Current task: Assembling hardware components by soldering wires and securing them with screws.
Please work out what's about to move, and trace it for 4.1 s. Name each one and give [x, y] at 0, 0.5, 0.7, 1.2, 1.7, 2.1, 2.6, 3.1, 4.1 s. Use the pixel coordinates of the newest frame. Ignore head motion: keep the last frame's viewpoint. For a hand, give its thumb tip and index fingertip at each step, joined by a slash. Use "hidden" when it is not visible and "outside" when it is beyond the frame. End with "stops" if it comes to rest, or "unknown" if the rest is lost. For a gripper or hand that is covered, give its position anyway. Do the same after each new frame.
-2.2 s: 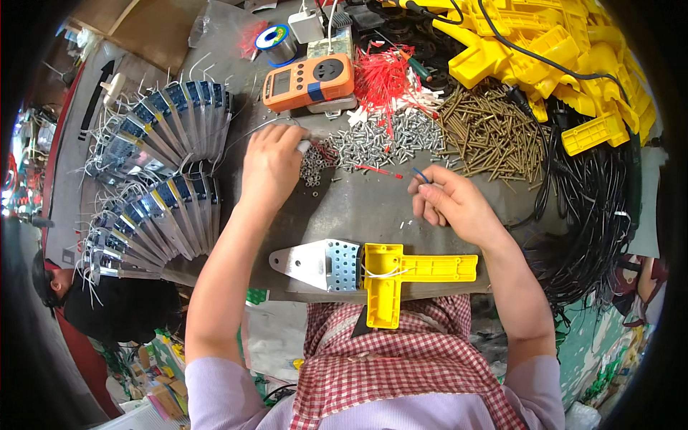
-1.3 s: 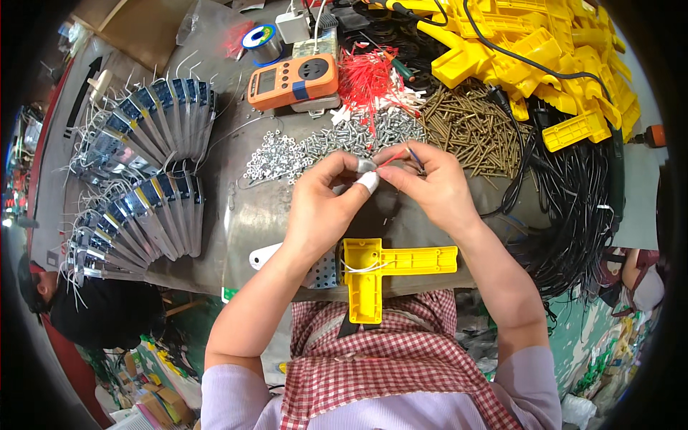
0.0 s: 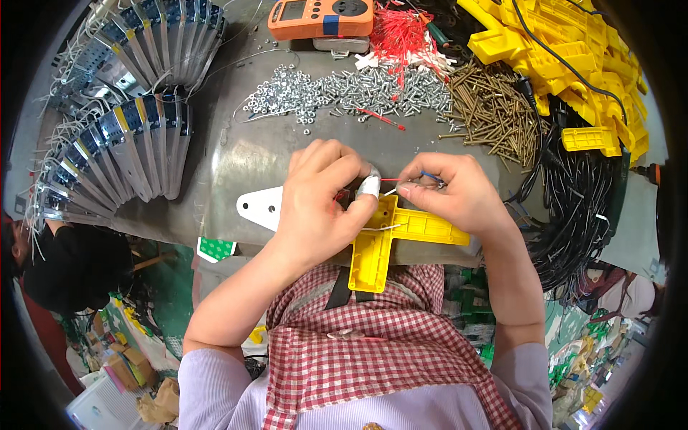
red-wired indicator light: [383, 180] [366, 180] [360, 180] [344, 181] [344, 172] [345, 164] [371, 208] [324, 176] [338, 164]
left hand: [364, 192]/[359, 182] [374, 204]/[373, 187] [375, 199]/[373, 186] [364, 202]/[370, 169] [377, 198]/[377, 187] [382, 194]/[382, 188] [368, 182]/[373, 175] [364, 181]/[364, 163] [375, 191]/[374, 134]
right hand: [401, 193]/[403, 186] [402, 186]/[398, 193] [401, 188]/[396, 192] [411, 201]/[403, 183] [409, 201]/[406, 179] [418, 198]/[400, 174] [408, 172]/[410, 162] [399, 178]/[397, 170] [400, 179]/[404, 167]

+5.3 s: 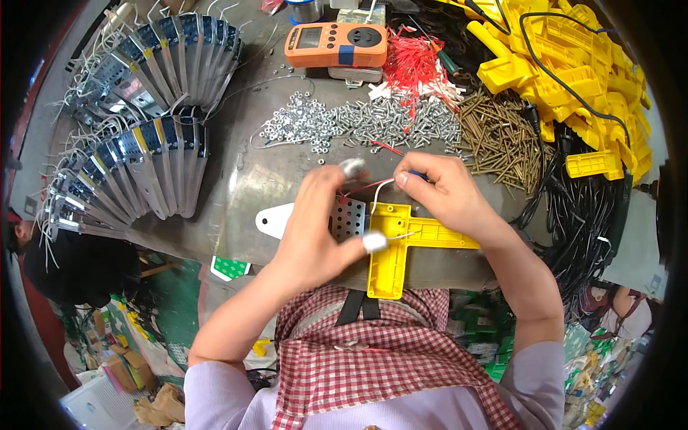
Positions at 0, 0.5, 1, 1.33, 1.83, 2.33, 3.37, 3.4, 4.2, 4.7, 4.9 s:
black power cord: [518, 220] [509, 223] [509, 223] [509, 223] [509, 223] [514, 223] [508, 224] [509, 224] [511, 225] [487, 232] [487, 232]
red-wired indicator light: [363, 188] [377, 182] [380, 185] [376, 189] [376, 190] [374, 182] [369, 184] [370, 183] [372, 187] [372, 189] [377, 192]
left hand: [373, 234]/[356, 168] [373, 222]/[382, 210] [372, 232]/[385, 218] [386, 237]/[391, 222] [380, 235]/[383, 222] [380, 223]/[379, 210] [375, 222]/[394, 205] [375, 223]/[395, 205] [378, 221]/[393, 198] [380, 228]/[393, 212] [391, 232]/[396, 198]
right hand: [398, 178]/[400, 181] [402, 245]/[410, 230] [416, 232]/[424, 222] [412, 235]/[415, 220] [416, 211]/[416, 197] [409, 202]/[402, 193] [402, 213]/[396, 206] [400, 212]/[394, 207] [401, 214]/[394, 217] [418, 171]/[417, 158] [403, 137]/[399, 124]

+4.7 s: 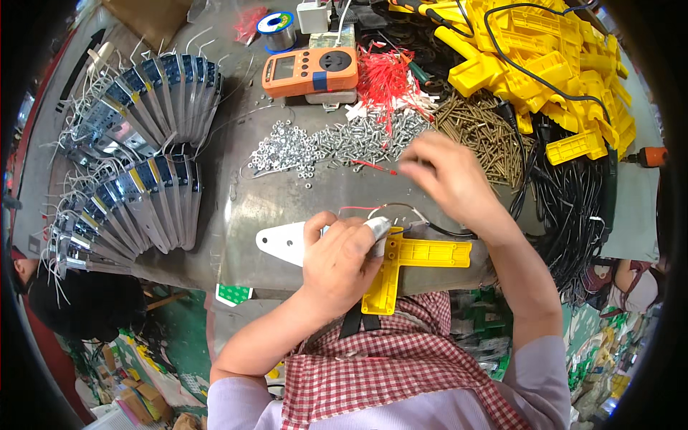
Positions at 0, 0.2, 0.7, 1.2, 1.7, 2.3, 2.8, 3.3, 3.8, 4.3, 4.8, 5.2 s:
yellow housing half with metal heating plate: [387, 256] [387, 256] [387, 256] [387, 256] [387, 256] [387, 256] [387, 256] [387, 256] [387, 256] [382, 255] [416, 259] [373, 254]
black power cord: [469, 234] [469, 234] [469, 234] [469, 234] [469, 234] [469, 234] [469, 234] [469, 234] [469, 234] [469, 234] [470, 227] [511, 226]
red-wired indicator light: [357, 209] [361, 211] [373, 216] [373, 216] [373, 216] [373, 216] [373, 216] [373, 216] [373, 216] [373, 216] [365, 223] [359, 228]
black and yellow soldering iron: [400, 6] [400, 6] outside [450, 102] [429, 109] [427, 109] [428, 142] [430, 140] [473, 78] [419, 1] [402, 2] [402, 2]
strand of solder wire: [269, 172] [269, 172] [272, 168] [265, 172] [259, 176] [270, 179] [378, 249] [381, 248] [263, 177] [292, 182] stops
left hand: [371, 243]/[379, 228] [380, 246]/[379, 214] [347, 196]/[351, 181] [340, 230]/[343, 209] [340, 230]/[343, 209] [345, 228]/[342, 212] [356, 259]/[357, 243] [362, 256]/[360, 241] [329, 198]/[325, 189] [354, 272]/[339, 206] [409, 256]/[417, 209] [361, 253]/[342, 196]
right hand: [400, 185]/[398, 173] [384, 153]/[379, 142] [402, 1]/[397, 6] [463, 48]/[453, 72] [444, 62]/[431, 73] [437, 62]/[424, 75] [431, 82]/[418, 99] [433, 78]/[422, 99] [493, 55]/[480, 63] [413, 12]/[421, 13] [438, 231]/[439, 235] [395, 226]/[388, 216]

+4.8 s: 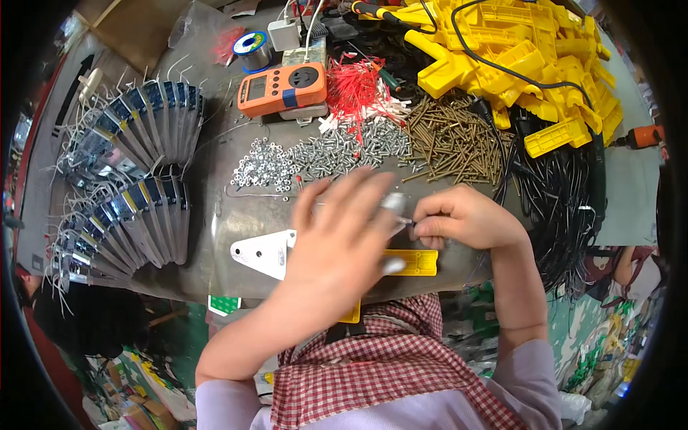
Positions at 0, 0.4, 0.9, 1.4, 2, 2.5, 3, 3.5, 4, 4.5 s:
yellow housing half with metal heating plate: [392, 263] [349, 261] [349, 259] [354, 255] [355, 254] [360, 255] [361, 257] [364, 254] [352, 250] [357, 251]
black power cord: [441, 228] [479, 221] [475, 224] [478, 224] [439, 216] [465, 232] stops
green-handled screwdriver: [387, 77] [387, 77] [387, 77] [387, 77] [387, 77] [383, 72] [413, 111] [430, 170] [442, 228] hidden
left hand: [387, 261]/[388, 214] [338, 260]/[316, 206] [341, 240]/[334, 226] [350, 268]/[343, 264] [349, 272]/[351, 264] [353, 259]/[357, 248] [345, 255]/[351, 244] [357, 264]/[367, 248] [366, 284]/[372, 262] [348, 287]/[351, 272]
right hand: [414, 235]/[417, 238] [369, 232]/[361, 223] [381, 247]/[376, 234] [385, 248]/[383, 240] [374, 199]/[378, 192] [387, 93]/[382, 81] [409, 128]/[429, 114] [460, 190]/[441, 201] [455, 195]/[434, 252] [388, 218]/[367, 240]

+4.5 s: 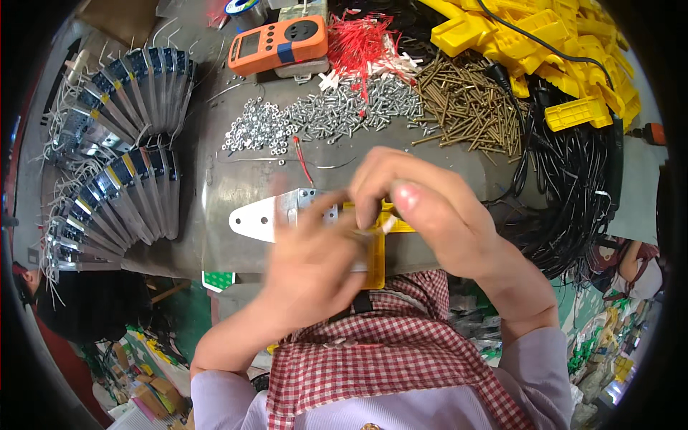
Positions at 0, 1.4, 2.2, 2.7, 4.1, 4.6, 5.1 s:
yellow housing half with metal heating plate: [360, 220] [356, 214] [352, 216] [352, 211] [359, 217] [361, 218] [344, 221]
black power cord: [497, 201] [464, 211] [466, 221] stops
yellow housing cover: hidden hidden hidden hidden hidden [528, 217] [379, 225]
left hand: [349, 262]/[353, 245] [373, 234]/[390, 204] [368, 280]/[371, 245] [359, 292]/[365, 252] [356, 283]/[364, 251] [358, 280]/[363, 250] [327, 310]/[335, 289]
right hand: [399, 184]/[372, 210] [464, 218]/[461, 187] [387, 233]/[364, 218] [374, 222]/[367, 210] unknown

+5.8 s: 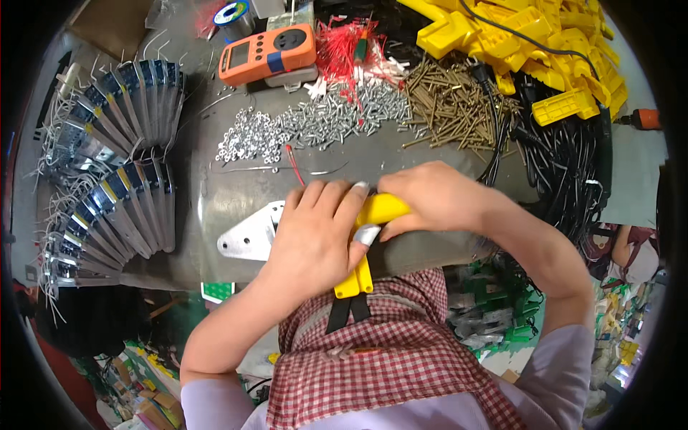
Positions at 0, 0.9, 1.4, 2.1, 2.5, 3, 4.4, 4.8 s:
yellow housing half with metal heating plate: [328, 228] [331, 224] [331, 224] [333, 222] [332, 228] [341, 223] [370, 222] [370, 222]
yellow housing cover: [360, 226] [365, 223] [365, 223] [364, 226] [360, 232] [368, 225] [401, 230] [401, 230]
left hand: [359, 234]/[361, 188] [311, 157]/[316, 140] [338, 145]/[349, 129] [348, 308]/[359, 284] [354, 303]/[360, 283] [360, 227]/[361, 190] [418, 197]/[428, 160] [420, 141]/[423, 118]
right hand: [390, 229]/[394, 197] [379, 135]/[379, 123] [397, 172]/[399, 159] [374, 210]/[371, 197] [362, 218]/[348, 201] [384, 134]/[377, 125] [474, 141]/[469, 129] [436, 133]/[441, 116]

